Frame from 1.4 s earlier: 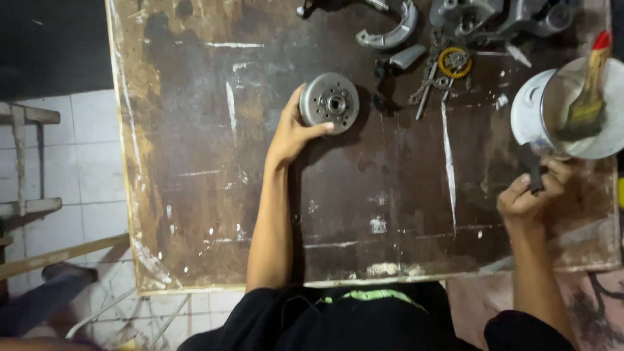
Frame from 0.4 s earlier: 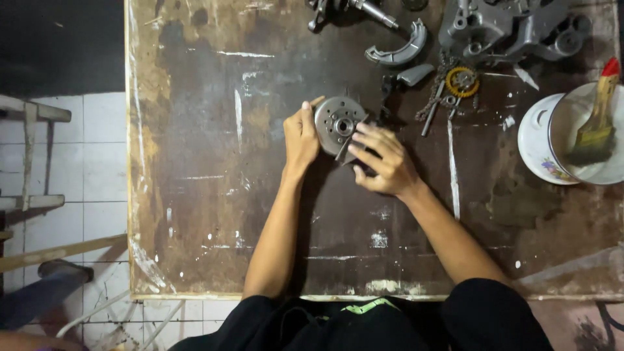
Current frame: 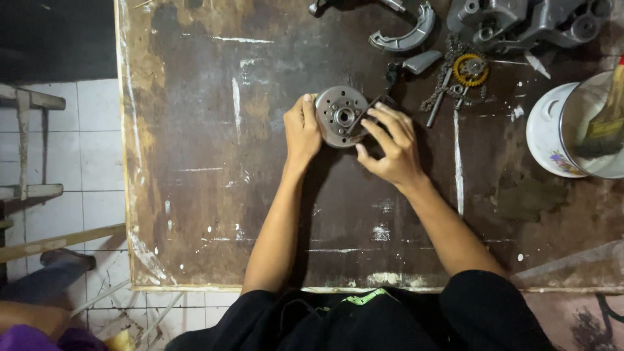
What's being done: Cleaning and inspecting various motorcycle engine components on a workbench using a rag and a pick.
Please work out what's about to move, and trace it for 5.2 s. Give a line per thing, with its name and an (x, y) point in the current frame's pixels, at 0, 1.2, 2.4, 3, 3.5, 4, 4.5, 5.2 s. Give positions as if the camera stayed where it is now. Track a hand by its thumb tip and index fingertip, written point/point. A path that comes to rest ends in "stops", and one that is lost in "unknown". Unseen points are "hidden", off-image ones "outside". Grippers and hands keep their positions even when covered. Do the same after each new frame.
dark folded piece of sandpaper: (365, 113) (365, 115) (354, 126) (367, 109) (361, 122) (366, 115) stops
left hand: (306, 96)/(321, 100) (301, 107)/(312, 118) (300, 102)/(313, 117) (307, 101)/(322, 116) (311, 108)/(321, 118) (320, 120)/(326, 119) (327, 126)/(330, 121) (308, 101)/(320, 118)

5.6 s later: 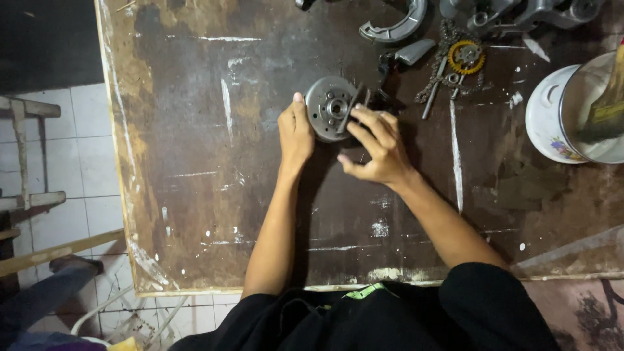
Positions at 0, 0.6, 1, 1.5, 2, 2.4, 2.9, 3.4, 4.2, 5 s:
dark folded piece of sandpaper: (352, 107) (356, 109) (354, 111) (357, 104) (362, 102) (351, 116) (352, 112) (352, 109) (356, 105) outside
left hand: (297, 96)/(307, 119) (298, 97)/(307, 122) (298, 97)/(308, 121) (296, 98)/(307, 123) (298, 100)/(306, 124) (296, 99)/(308, 122) (296, 99)/(307, 122) (296, 98)/(308, 123) (298, 98)/(307, 122) (305, 109)/(316, 109)
right hand: (344, 152)/(356, 119) (346, 151)/(352, 124) (347, 152)/(351, 130) (351, 146)/(352, 126) (348, 150)/(355, 123) (345, 154)/(350, 131) (346, 152)/(351, 126) (349, 156)/(351, 128) (348, 147)/(354, 118) (619, 125)/(622, 110)

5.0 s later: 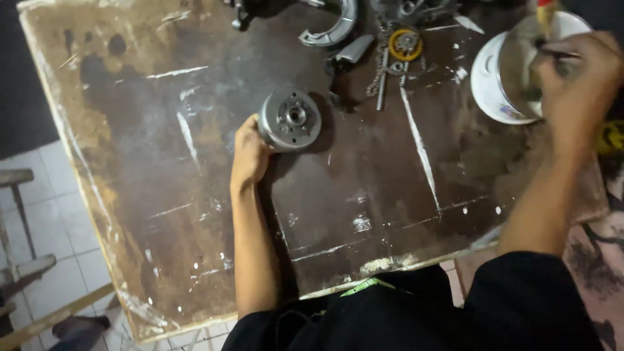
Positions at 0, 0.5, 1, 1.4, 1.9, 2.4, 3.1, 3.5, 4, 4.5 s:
dark folded piece of sandpaper: (556, 54) (547, 44) (537, 35) (341, 95) (309, 113) (308, 112) (310, 123) (315, 105) (314, 104) (313, 117)
left hand: (262, 121)/(274, 118) (286, 139)/(278, 122) (286, 140)/(278, 121) (265, 120)/(282, 121) (276, 123)/(280, 118) (282, 131)/(281, 120) (288, 133)/(283, 119) (289, 134)/(285, 119) (288, 134)/(284, 122) (269, 122)/(276, 120)
right hand: (553, 73)/(552, 59) (511, 98)/(505, 77) (565, 19)/outside (353, 102)/(349, 93) (308, 148)/(306, 122) (306, 153)/(307, 122) (303, 159)/(308, 131) (308, 149)/(313, 118) (306, 151)/(312, 118) (313, 146)/(312, 131)

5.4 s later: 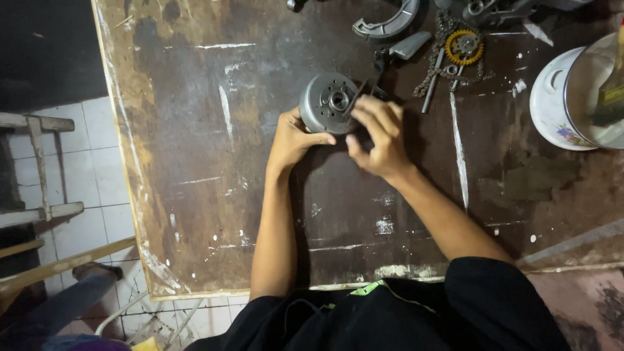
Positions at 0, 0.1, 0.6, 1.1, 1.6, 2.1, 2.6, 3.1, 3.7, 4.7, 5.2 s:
round silver metal flywheel: (330, 102) (329, 102) (329, 103) (330, 102) (330, 114) (330, 115) (330, 115) (330, 116) (331, 112) (327, 102) (326, 103)
dark folded piece of sandpaper: (357, 98) (355, 99) (361, 92) (359, 96) (356, 104) (355, 110) (355, 108) (358, 110) (358, 99) (356, 86) (350, 102)
left hand: (335, 140)/(328, 113) (334, 140)/(329, 113) (335, 139)/(328, 113) (334, 139)/(328, 113) (319, 132)/(324, 113) (323, 130)/(325, 112) (322, 128)/(325, 112) (322, 127)/(325, 113) (329, 138)/(324, 113) (296, 105)/(313, 121) (285, 102)/(318, 104)
right hand: (345, 139)/(350, 116) (346, 137)/(353, 114) (349, 133)/(351, 115) (347, 137)/(351, 115) (349, 141)/(355, 118) (347, 149)/(352, 127) (346, 153)/(351, 130) (347, 147)/(352, 126) (349, 144)/(355, 121) (359, 118)/(351, 101) (354, 124)/(355, 117)

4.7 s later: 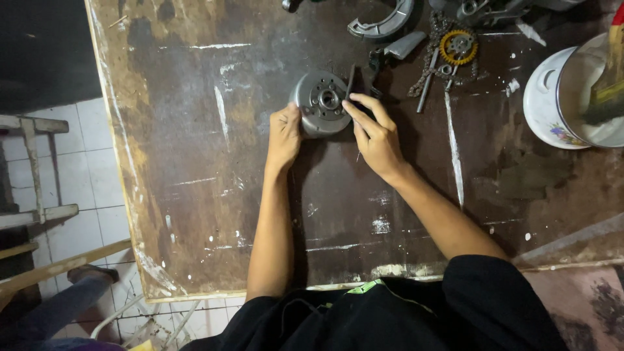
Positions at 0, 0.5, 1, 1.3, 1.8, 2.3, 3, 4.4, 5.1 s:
dark folded piece of sandpaper: (352, 86) (346, 102) (344, 109) (340, 113) (341, 115) (349, 105) (348, 104) (353, 99) (343, 109)
left hand: (293, 105)/(309, 121) (282, 102)/(314, 104) (301, 113)/(313, 108) (310, 123)/(317, 113) (318, 125)/(321, 118) (321, 125)/(321, 120) (315, 118)/(320, 113) (310, 113)/(319, 110) (308, 113)/(324, 127)
right hand: (355, 118)/(347, 101) (350, 123)/(351, 117) (346, 127)/(344, 115) (348, 128)/(345, 120) (346, 131)/(345, 123) (353, 122)/(348, 114) (352, 123)/(345, 116) (354, 122)/(347, 110) (354, 121)/(346, 110)

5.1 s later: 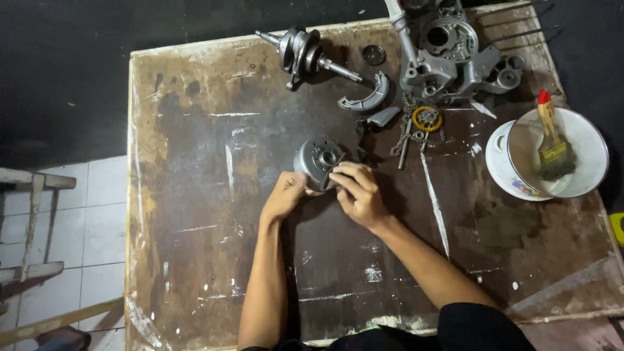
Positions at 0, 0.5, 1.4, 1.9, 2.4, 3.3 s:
left hand: (304, 175)/(317, 187) (303, 173)/(313, 164) (316, 188)/(316, 178) stops

